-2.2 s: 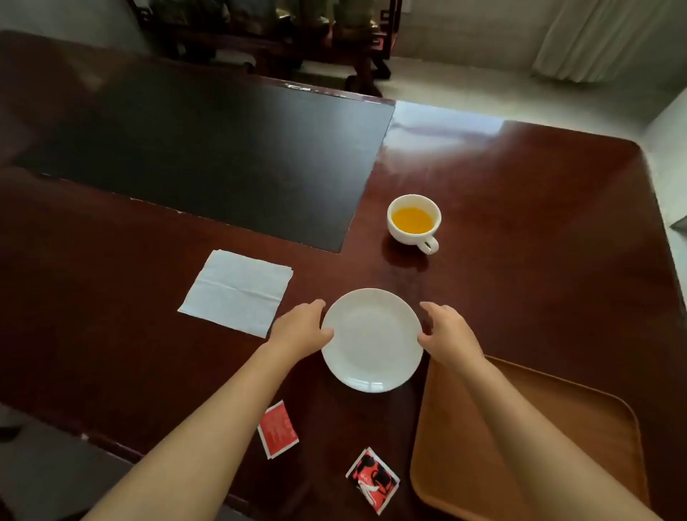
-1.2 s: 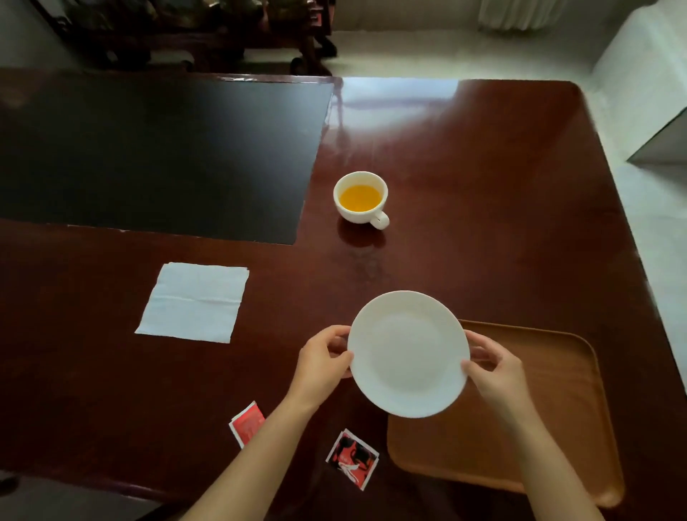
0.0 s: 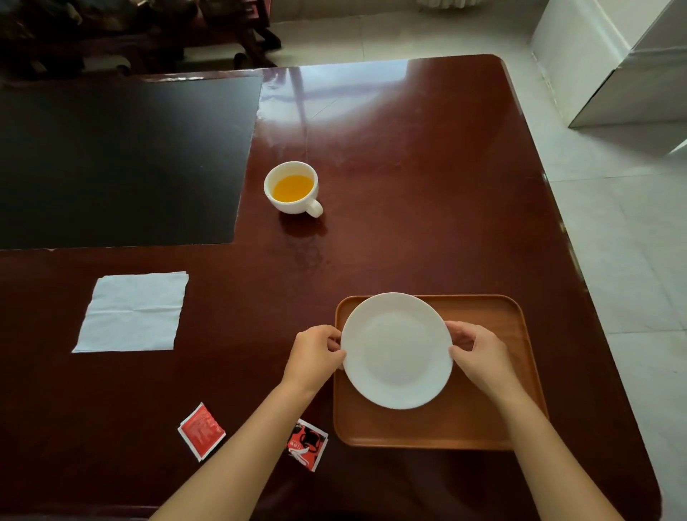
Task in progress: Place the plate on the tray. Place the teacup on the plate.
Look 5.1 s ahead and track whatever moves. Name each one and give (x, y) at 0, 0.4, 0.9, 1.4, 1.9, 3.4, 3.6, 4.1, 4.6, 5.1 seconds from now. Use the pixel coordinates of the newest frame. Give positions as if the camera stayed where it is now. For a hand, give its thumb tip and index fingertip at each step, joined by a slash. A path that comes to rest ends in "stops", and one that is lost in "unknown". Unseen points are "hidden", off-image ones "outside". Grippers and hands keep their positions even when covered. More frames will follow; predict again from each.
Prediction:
white teacup: (292, 188) (292, 188) (292, 188) (291, 186) (296, 191) (403, 339) (406, 347) stops
left hand: (343, 346)/(343, 334) (314, 304)/(308, 296) (271, 218)/(249, 170) (285, 211)/(277, 167) (287, 218)/(279, 177) (384, 371)/(378, 306) (387, 377)/(385, 316) (388, 374)/(384, 315) (390, 383)/(366, 312) (392, 383)/(381, 326)
right hand: (442, 343)/(441, 322) (410, 300)/(410, 285) (317, 211)/(335, 171) (304, 204)/(306, 170) (327, 200)/(312, 178) (437, 351)/(430, 315) (438, 358)/(431, 323) (436, 354)/(426, 321) (440, 356)/(436, 333) (444, 356)/(440, 342)

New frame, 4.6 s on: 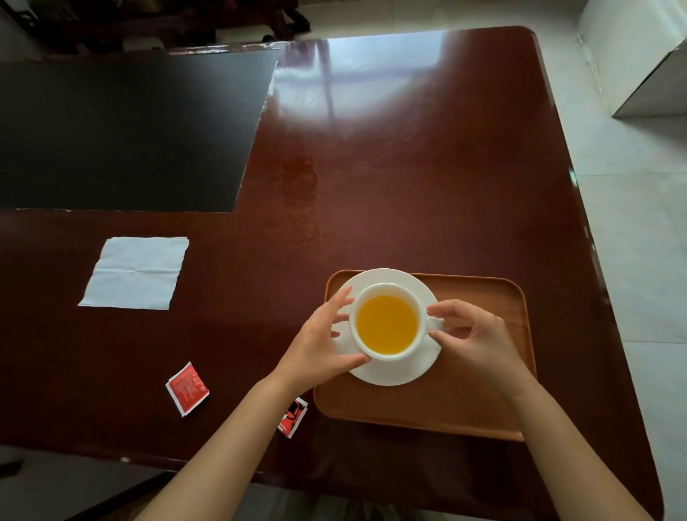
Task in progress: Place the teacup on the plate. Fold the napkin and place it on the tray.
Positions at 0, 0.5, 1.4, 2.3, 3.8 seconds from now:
white teacup: (388, 321) (388, 323) (368, 331) hidden hidden
left hand: (371, 357)/(353, 282) (373, 356)/(365, 297) (125, 333)/(120, 315) (102, 295)/(82, 275) (100, 280)/(95, 277)
right hand: (427, 333)/(424, 310) (431, 335)/(427, 319) (179, 304)/(173, 287) (145, 280)/(153, 250) (145, 272)/(151, 238)

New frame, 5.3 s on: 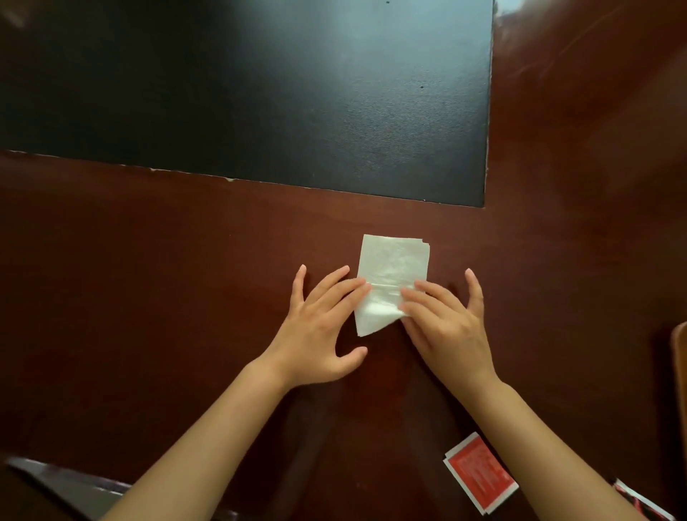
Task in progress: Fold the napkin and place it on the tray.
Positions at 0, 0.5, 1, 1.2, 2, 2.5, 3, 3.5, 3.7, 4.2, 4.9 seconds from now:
white paper napkin: (391, 279) (392, 267) (393, 268) (394, 268) (383, 268) (385, 268) (394, 264) (495, 322) (614, 390) outside outside
left hand: (368, 345)/(371, 283) (359, 280)/(353, 274) (361, 277)/(356, 251) (381, 276)/(387, 234) (344, 267)/(326, 237) (374, 258)/(366, 263) (375, 256)/(377, 259) (468, 316)/(472, 315) (598, 402)/(608, 408) outside outside
right hand: (407, 310)/(405, 304) (418, 283)/(429, 247) (418, 284)/(430, 245) (402, 273)/(407, 231) (402, 280)/(416, 237) (402, 280)/(416, 238) (403, 280)/(423, 230) (549, 326)/(551, 315) outside outside outside

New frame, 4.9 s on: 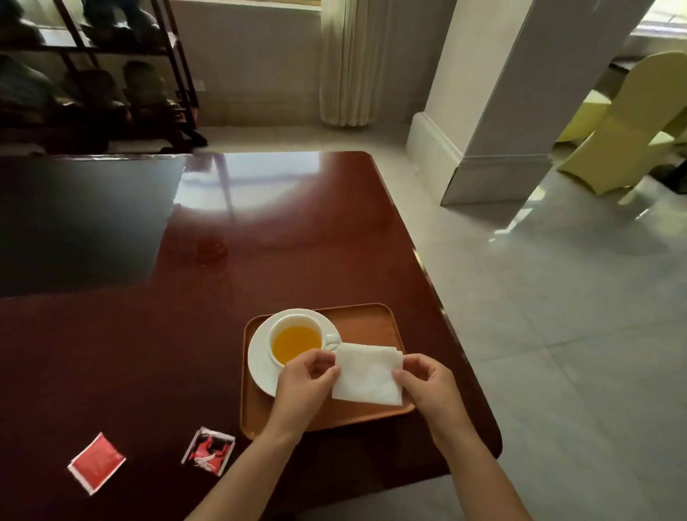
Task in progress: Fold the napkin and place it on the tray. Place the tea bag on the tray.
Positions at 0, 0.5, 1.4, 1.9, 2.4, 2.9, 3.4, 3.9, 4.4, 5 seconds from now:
white paper napkin: (368, 374) (374, 345) (366, 342) (372, 344) stops
red and black tea bag packet: (97, 463) (97, 463) (97, 463) (97, 463) (91, 452) (120, 455) (118, 451) (91, 434) (89, 433) (222, 410)
red and black tea bag packet: (209, 451) (209, 451) (209, 451) (205, 454) (201, 456) (207, 445) (191, 447) (116, 421) (101, 425) (228, 407)
left hand: (337, 364)/(340, 357) (383, 376)/(378, 341) (383, 377)/(374, 353) (239, 422)/(236, 409) (106, 479)/(102, 459) (112, 479)/(105, 437) (84, 482)/(98, 447) (53, 435)/(66, 434) (85, 428)/(84, 416) (221, 409)/(225, 392)
right hand: (389, 369)/(390, 362) (390, 334)/(389, 333) (380, 340)/(378, 335) (275, 386)/(271, 383) (195, 458)/(187, 435) (219, 479)/(200, 453) (177, 451)/(178, 417) (93, 424)/(93, 406) (86, 421)/(77, 410) (232, 400)/(229, 396)

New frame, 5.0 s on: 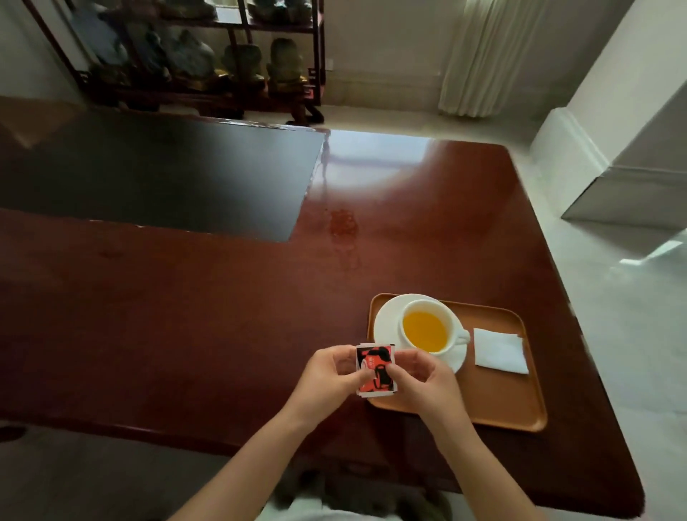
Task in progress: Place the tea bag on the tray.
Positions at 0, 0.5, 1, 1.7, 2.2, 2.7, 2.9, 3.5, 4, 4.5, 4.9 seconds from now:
white round plate: (399, 328) (399, 328) (399, 328) (399, 328) (399, 328) (424, 365) (424, 365) (428, 374) stops
red and black tea bag packet: (367, 371) (500, 400) (485, 399) (493, 395) stops
red and black tea bag packet: (376, 370) (516, 399) stops
left hand: (375, 370)/(383, 356) (509, 392)/(513, 391) (486, 389)/(486, 395) (494, 411)/(503, 390) (408, 350)/(409, 343) (375, 329)/(369, 321) (372, 332)/(375, 326) (375, 340)/(374, 332) (376, 342)/(377, 333) (363, 335)/(362, 330) (518, 428)/(507, 389)
right hand: (384, 365)/(385, 360) (520, 394)/(526, 395) (520, 388)/(525, 383) (521, 426)/(515, 395) (499, 341)/(495, 324) (458, 320)/(457, 308) (455, 320)/(451, 314) (460, 327)/(451, 320) (466, 350)/(455, 324) (483, 344)/(474, 320) (517, 380)/(500, 354)

